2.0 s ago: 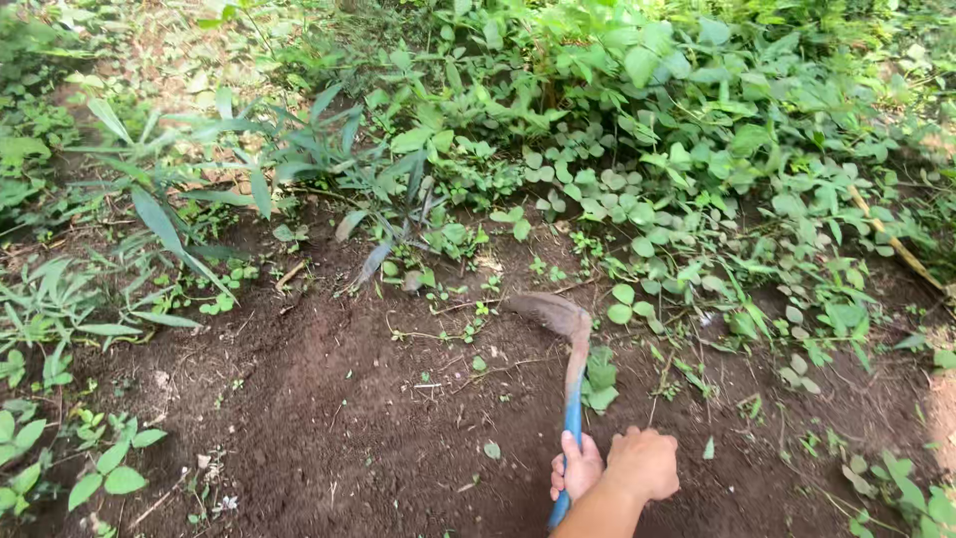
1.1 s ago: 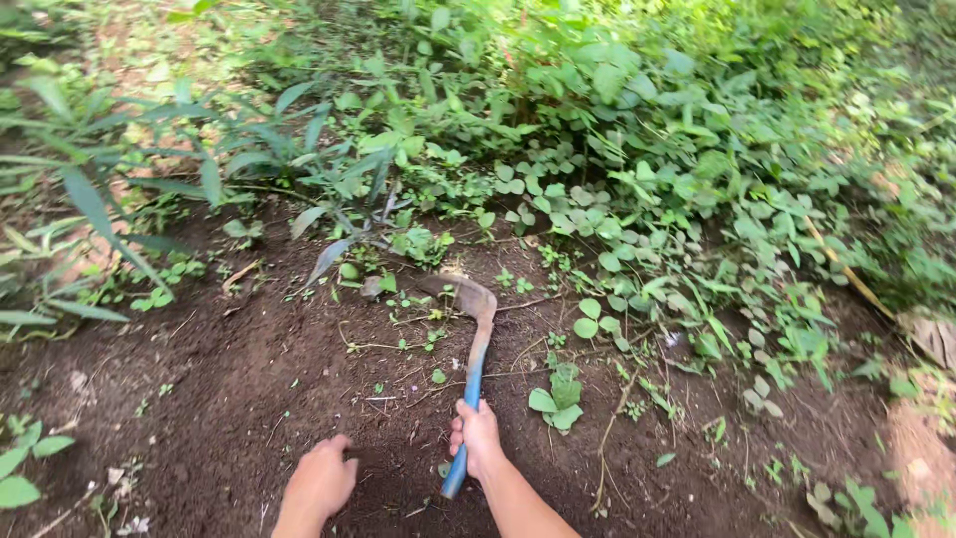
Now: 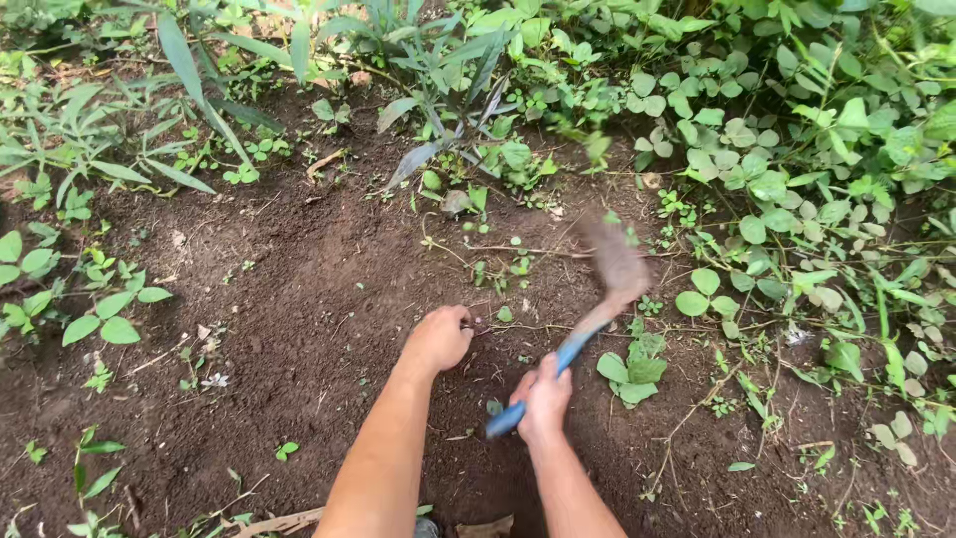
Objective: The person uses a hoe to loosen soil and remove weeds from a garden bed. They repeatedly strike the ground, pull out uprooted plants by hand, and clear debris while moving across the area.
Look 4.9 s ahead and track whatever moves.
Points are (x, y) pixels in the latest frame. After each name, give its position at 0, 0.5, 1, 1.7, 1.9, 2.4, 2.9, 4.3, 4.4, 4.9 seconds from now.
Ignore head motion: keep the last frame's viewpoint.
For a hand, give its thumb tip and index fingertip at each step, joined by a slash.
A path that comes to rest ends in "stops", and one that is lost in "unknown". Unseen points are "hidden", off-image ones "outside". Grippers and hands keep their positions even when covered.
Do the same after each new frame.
blue-handled sickle hoe: (587, 326) (614, 322) (525, 330) (486, 343) (549, 311) (584, 311) (590, 325) (597, 329) (635, 320) (560, 348)
left hand: (470, 332)/(465, 318) (468, 334)/(465, 321) (466, 327)/(466, 317) (460, 319)/(461, 309) (460, 319)/(460, 311) (468, 320)/(468, 313) (469, 326)/(467, 318) (464, 328)/(458, 310) (464, 331)/(454, 311) (474, 311)/(448, 269)
right hand: (545, 359)/(538, 372) (578, 346)/(570, 356) (504, 384)/(501, 396) (473, 394)/(472, 406) (513, 352)/(506, 367) (547, 346)/(538, 360) (555, 363)/(545, 376) (564, 364)/(556, 377) (584, 347)/(574, 358) (528, 382)/(518, 392)

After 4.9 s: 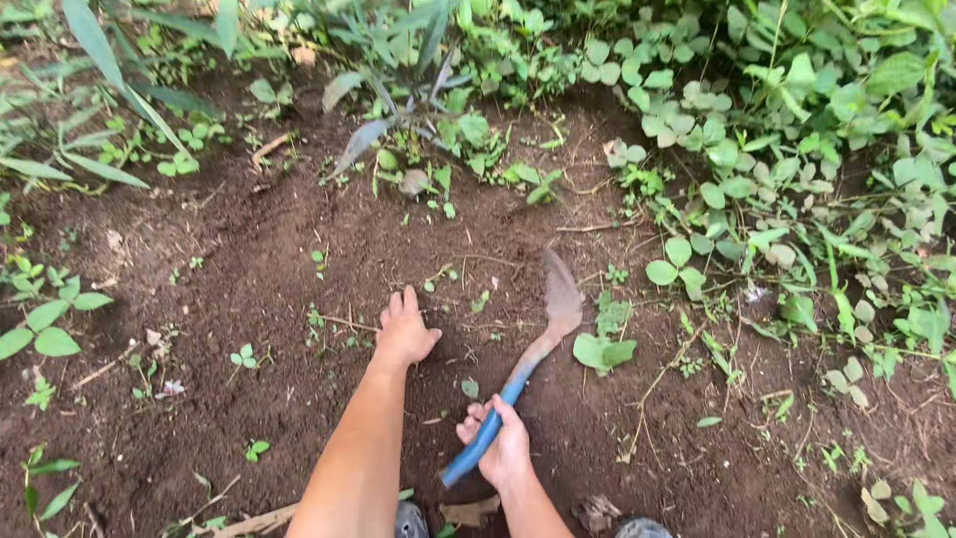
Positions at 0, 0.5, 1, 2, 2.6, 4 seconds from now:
blue-handled sickle hoe: (532, 357) (532, 364) (583, 376) (524, 336) (548, 241) (509, 236)
left hand: (438, 331)/(407, 288) (465, 316)/(453, 264) (493, 304)/(481, 307) (383, 366)/(379, 343) (415, 343)/(410, 323) (417, 325)/(414, 308)
right hand: (503, 397)/(493, 408) (501, 392)/(505, 397) (551, 413)/(547, 424) (492, 388)/(493, 394) (514, 287)/(512, 297) (477, 298)/(476, 310)

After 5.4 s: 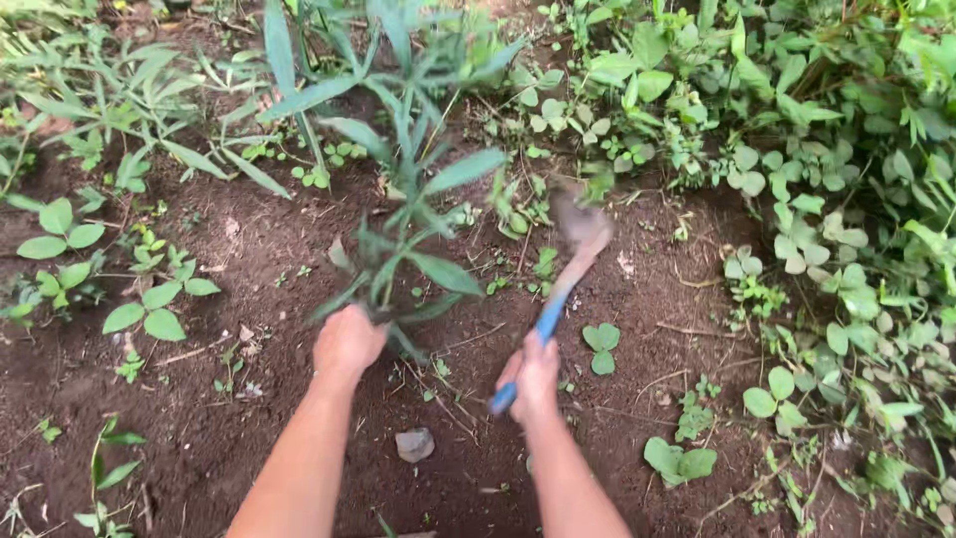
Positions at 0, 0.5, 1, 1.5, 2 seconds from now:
blue-handled sickle hoe: (566, 282) (533, 271) (517, 259) (575, 284) (499, 305)
plant with long narrow blue-green leaves: (406, 217) (386, 184) (392, 167) (401, 163) (407, 132)
left hand: (382, 328)/(368, 318) (396, 316)/(390, 311) (418, 283)/(412, 281) (417, 285)/(414, 280) (427, 262)/(420, 258)
right hand: (540, 336)/(538, 348) (523, 325)/(526, 337) (506, 320)/(508, 330) (537, 334)/(532, 345) (489, 374)/(491, 389)

